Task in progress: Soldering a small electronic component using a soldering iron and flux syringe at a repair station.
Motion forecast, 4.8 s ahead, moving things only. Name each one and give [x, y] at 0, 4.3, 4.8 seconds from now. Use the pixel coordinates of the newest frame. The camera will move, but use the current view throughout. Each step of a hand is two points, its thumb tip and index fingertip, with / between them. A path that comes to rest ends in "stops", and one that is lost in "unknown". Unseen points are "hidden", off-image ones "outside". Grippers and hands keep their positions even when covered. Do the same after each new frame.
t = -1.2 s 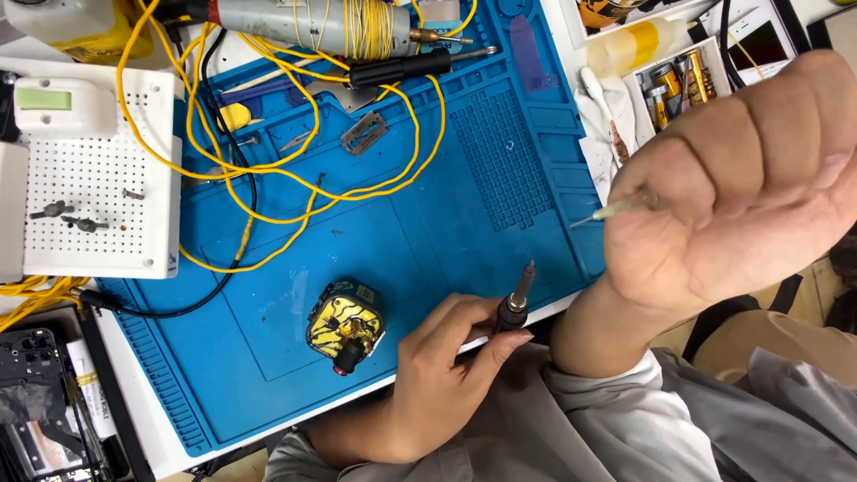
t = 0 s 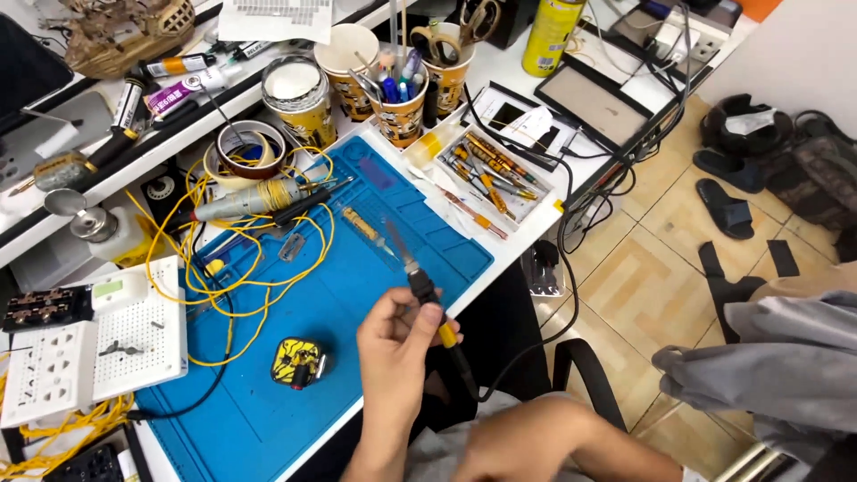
black and yellow soldering iron: [431, 305] outside outside
right hand: [516, 474]/outside outside outside

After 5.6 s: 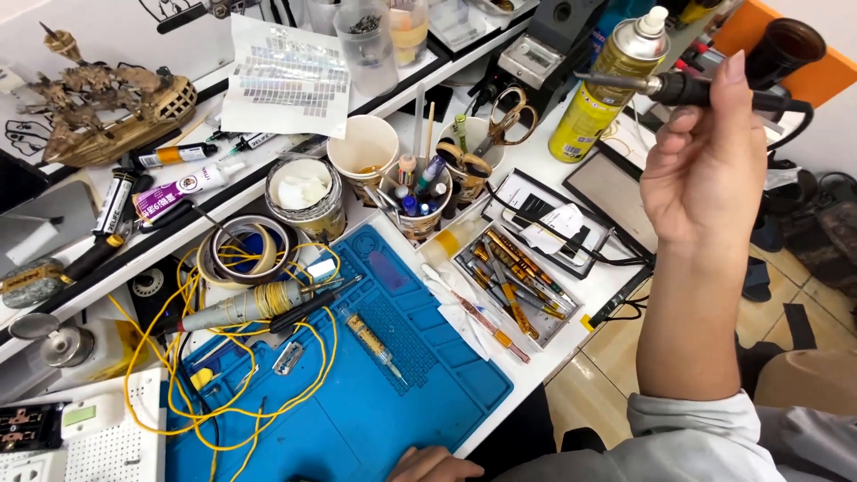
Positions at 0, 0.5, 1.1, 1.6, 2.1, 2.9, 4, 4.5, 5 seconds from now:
black and yellow soldering iron: [703, 91] [725, 93] [596, 45] [586, 46] [585, 48] [606, 45] outside outside outside
left hand: [480, 471]/[483, 471] outside/[485, 474] outside/[490, 478] outside outside outside/[488, 480] outside outside outside
right hand: [736, 61]/[713, 71] [762, 66]/[717, 91] [569, 37]/[581, 52] [562, 38]/[566, 73] [560, 41]/[563, 77] [585, 28]/[598, 42] outside outside outside

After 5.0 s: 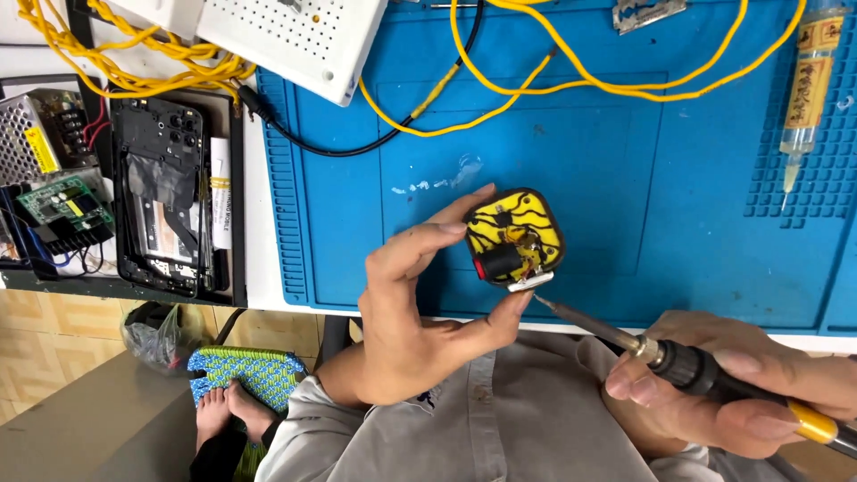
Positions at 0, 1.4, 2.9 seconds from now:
black and yellow soldering iron: [703, 376] [716, 370] [666, 389]
yellow and black electronic device: [514, 238] [531, 238] [539, 231]
left hand: [529, 300]/[457, 236] [549, 297]/[476, 233] [555, 287]/[481, 226]
right hand: [704, 397]/[643, 372] [791, 349]/[708, 316] [656, 415]/[672, 398]

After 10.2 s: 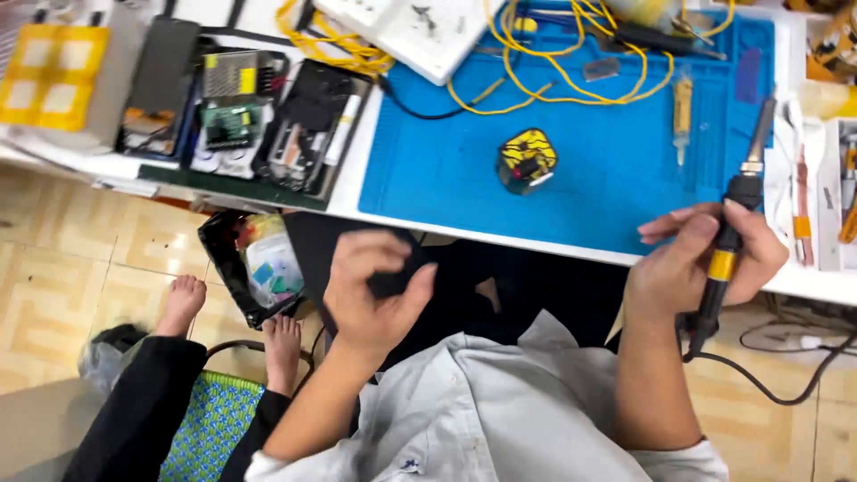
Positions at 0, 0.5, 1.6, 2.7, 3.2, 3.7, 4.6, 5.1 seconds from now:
black and yellow soldering iron: [734, 225] [699, 259] [638, 283] [635, 290] [634, 283] [632, 281] [635, 272] [631, 271]
yellow and black electronic device: [526, 161] [550, 134] [541, 147] stops
left hand: [427, 270]/[396, 263] [558, 175]/[515, 91] [559, 193]/[501, 127] stops
right hand: [715, 215]/[731, 211] [700, 283]/[719, 265] [607, 282]/[622, 263] [597, 293]/[628, 266] [588, 290]/[638, 259] [595, 295]/[639, 260] [620, 285]/[635, 262] [615, 300]/[650, 260]

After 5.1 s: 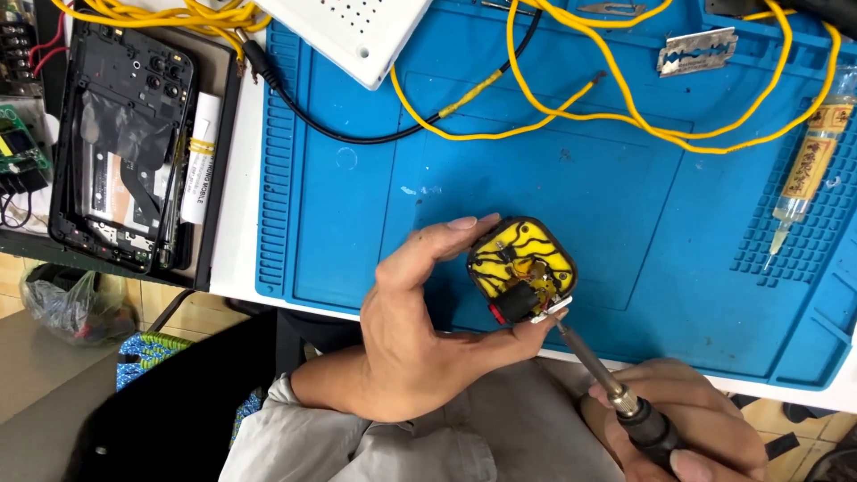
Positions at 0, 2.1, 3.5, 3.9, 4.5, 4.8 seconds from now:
yellow and black electronic device: [521, 270] hidden hidden hidden [468, 233] [499, 252]

